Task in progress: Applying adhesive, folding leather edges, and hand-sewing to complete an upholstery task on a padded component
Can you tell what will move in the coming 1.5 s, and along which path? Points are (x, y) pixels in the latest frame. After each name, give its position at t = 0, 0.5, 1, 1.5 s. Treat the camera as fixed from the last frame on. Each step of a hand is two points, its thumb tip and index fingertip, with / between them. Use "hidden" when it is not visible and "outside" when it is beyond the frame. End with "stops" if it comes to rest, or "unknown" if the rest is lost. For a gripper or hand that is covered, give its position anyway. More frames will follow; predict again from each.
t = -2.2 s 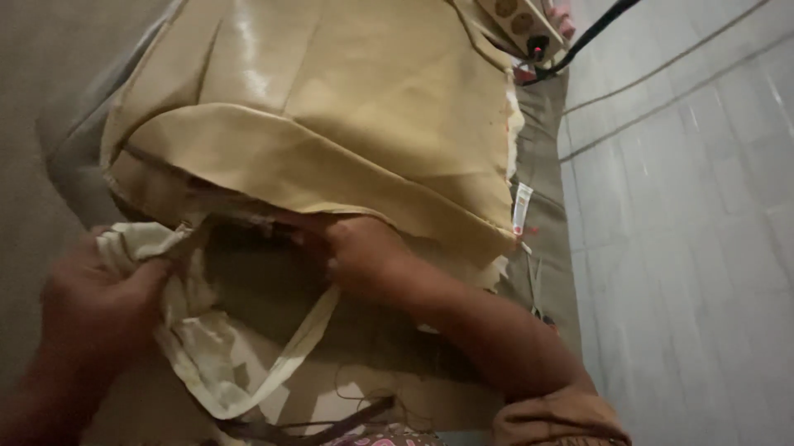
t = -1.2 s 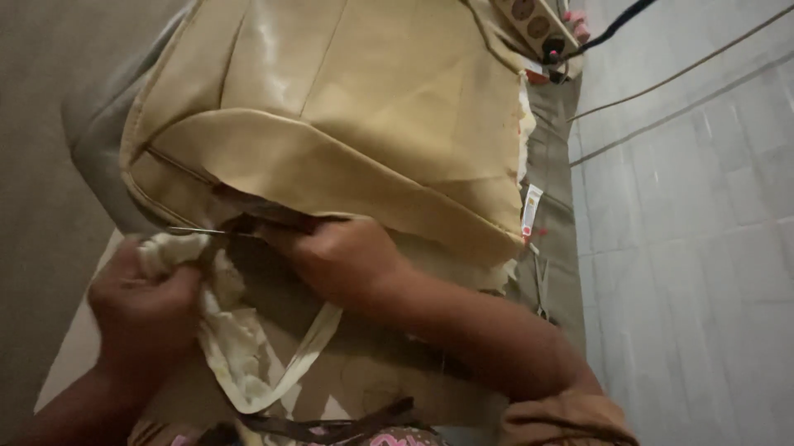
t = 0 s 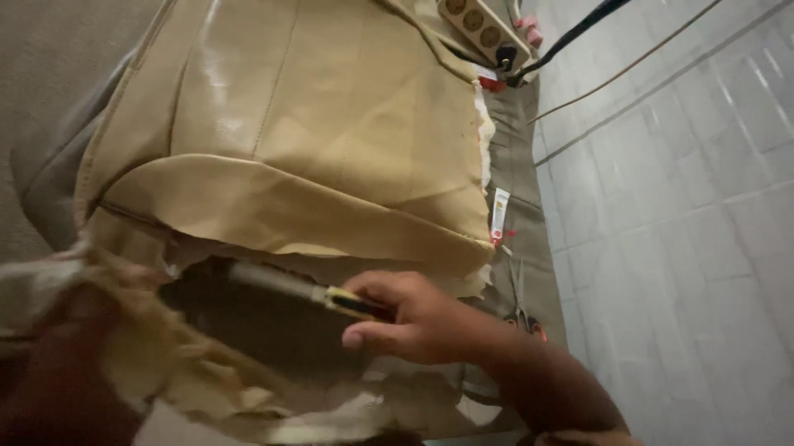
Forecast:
cream leather and foam scrap strip: (186, 365) (440, 287) (639, 296) hidden
yellow utility knife: (333, 299) (524, 268) (652, 248) (490, 230)
left hand: (114, 373)/(119, 340) (334, 202)/(323, 143) (260, 203)/(233, 114) (319, 207)/(275, 129)
right hand: (347, 344)/(343, 315) (479, 328)/(469, 297) (643, 269)/(645, 261) (475, 257)/(493, 210)

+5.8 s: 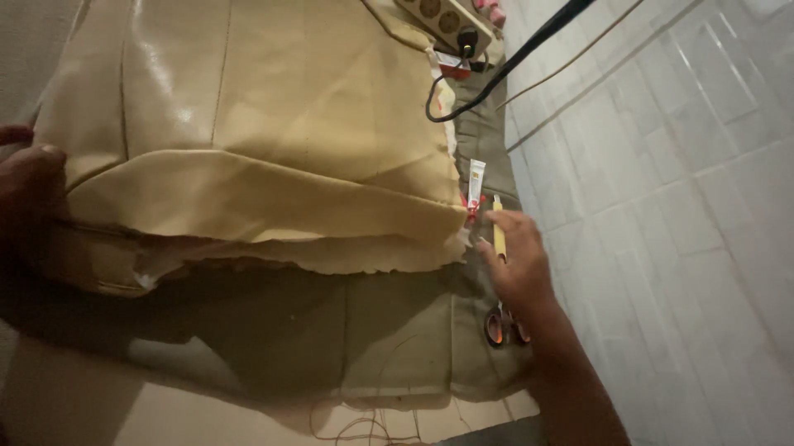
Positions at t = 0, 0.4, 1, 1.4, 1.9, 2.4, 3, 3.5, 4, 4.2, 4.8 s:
tan leather padded seat cover: (254, 130) (243, 129) (252, 131) (259, 128) (253, 125) (248, 122) (242, 143) (243, 141) (247, 144) (247, 145) (254, 138)
white glue tube with red nozzle: (475, 186) (475, 186) (475, 186) (475, 186) (475, 186) (495, 163) (420, 225) (432, 231) (460, 248) (450, 229) (437, 214)
left hand: (95, 32)/(82, 12) (235, 223)/(210, 192) (311, 253)/(326, 224) (308, 291)/(326, 220) (296, 237)/(304, 217) (304, 222)/(293, 230) (309, 253)/(294, 258) (355, 303)/(350, 292) (365, 249)/(362, 252) (368, 235)/(362, 241) (360, 215)/(355, 223)
right hand: (476, 243)/(489, 214) (420, 224)/(405, 218) (422, 228)/(402, 220) (507, 234)/(502, 231) (496, 216)/(503, 214) (491, 187)/(494, 185) (403, 250)/(405, 232) (407, 252)/(411, 238) (433, 266)/(434, 265) (429, 255)/(438, 226) (417, 228)/(425, 211)

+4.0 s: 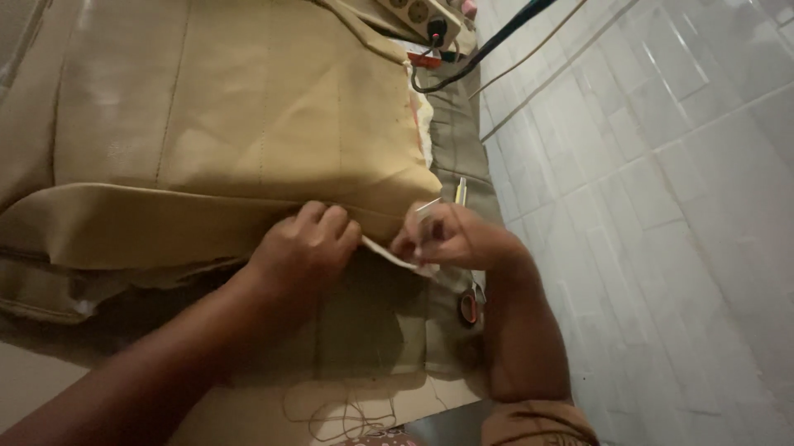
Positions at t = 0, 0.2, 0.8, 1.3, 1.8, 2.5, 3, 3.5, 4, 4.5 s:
white glue tube with red nozzle: (424, 225) (416, 209) (407, 198) (403, 200) (463, 194) (412, 196) (422, 185) (422, 185) (423, 186) (414, 190)
left hand: (343, 241)/(340, 243) (346, 226)/(340, 233) (335, 206)/(331, 213) (330, 209)/(324, 215) (335, 207)/(326, 216) (339, 211)/(332, 215) (268, 300)/(257, 229) (237, 248)/(245, 243) (237, 258)/(248, 231) (238, 237)/(243, 235)
right hand: (409, 253)/(411, 252) (405, 244)/(414, 215) (394, 218)/(402, 201) (383, 206)/(387, 190) (432, 201)/(432, 202) (397, 211)/(401, 211) (419, 200)/(416, 199) (415, 203)/(421, 206) (417, 204)/(420, 200) (416, 204)/(423, 212)

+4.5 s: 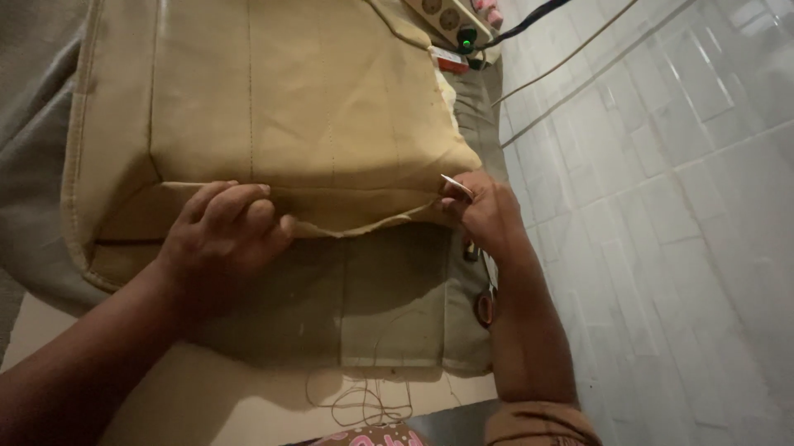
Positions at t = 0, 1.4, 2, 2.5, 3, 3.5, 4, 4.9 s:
tan leather padded seat cover: (267, 124) (268, 125) (273, 131) (271, 132) (286, 163) (266, 169) (251, 179) (253, 177)
white glue tube with red nozzle: (457, 187) (423, 210) (384, 245) (468, 174) (378, 311) (454, 197) (439, 225) (484, 179)
left hand: (280, 222)/(285, 221) (283, 209)/(273, 231) (249, 221)/(245, 198) (224, 218)/(183, 159) (92, 88)/(104, 69) (172, 140)/(135, 85) unknown
right hand: (444, 203)/(451, 212) (406, 209)/(407, 200) (372, 254)/(385, 227) (448, 178)/(452, 160) (384, 336)/(349, 311) (430, 203)/(425, 198) (434, 247)/(427, 237) (486, 155)/(463, 169)

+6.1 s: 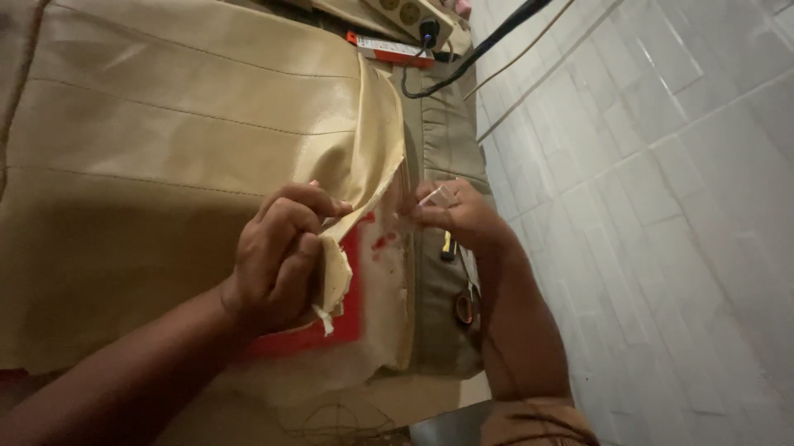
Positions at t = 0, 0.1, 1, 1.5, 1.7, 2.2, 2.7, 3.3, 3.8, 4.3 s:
white glue tube with red nozzle: (424, 204) (422, 201) (457, 170) (445, 188) (415, 231) (398, 232) (381, 267) (380, 282) (396, 259) (361, 315)
left hand: (311, 236)/(314, 243) (316, 242)/(320, 245) (371, 314)/(355, 297) (373, 314)/(361, 284) (369, 313)/(356, 289) (364, 314)/(355, 286) (361, 394)/(337, 323) (330, 313)/(325, 310) (367, 309)/(363, 278) (283, 346)/(292, 300)
right hand: (410, 214)/(410, 203) (405, 203)/(398, 202) (462, 151)/(459, 151) (427, 197)/(421, 179) (403, 240)/(411, 227) (371, 246)/(375, 226) (350, 280)/(343, 264) (351, 279)/(337, 268) (365, 281)/(359, 249) (329, 345)/(341, 280)

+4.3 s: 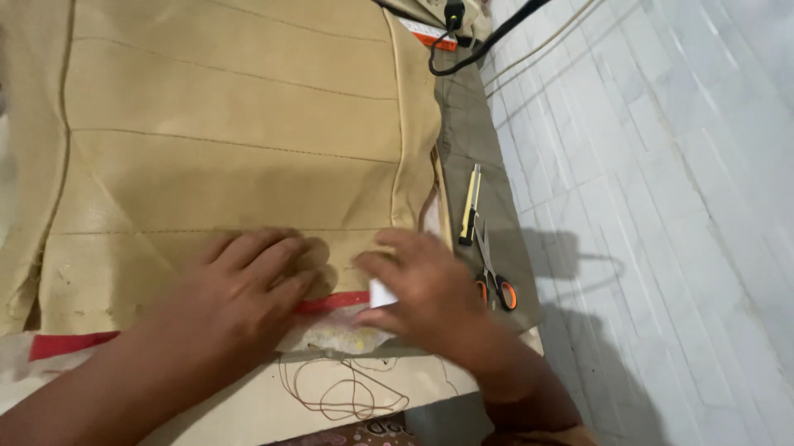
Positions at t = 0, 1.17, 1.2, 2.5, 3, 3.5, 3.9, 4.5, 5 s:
tan leather padded seat cover: (230, 167) (235, 158) (236, 159) (233, 148) (230, 151) (236, 150) (236, 149) (235, 153) (229, 149)
white glue tube with red nozzle: (383, 292) (338, 282) (328, 284) (242, 257) (348, 275) (438, 232) (465, 221) (387, 252) (382, 251)
left hand: (305, 319)/(317, 273) (215, 317)/(227, 297) (214, 317)/(225, 303) (213, 333)/(228, 318) (253, 301)/(261, 265) (315, 298)/(324, 266) (325, 298)/(321, 259) (327, 316)/(309, 279) (332, 314)/(318, 265)
right hand: (350, 322)/(365, 256) (307, 288)/(321, 247) (297, 288)/(311, 246) (254, 230)/(253, 232) (368, 272)/(336, 255) (453, 215)/(426, 221) (462, 197)/(454, 212) (364, 259)/(366, 243) (361, 256)/(366, 245)

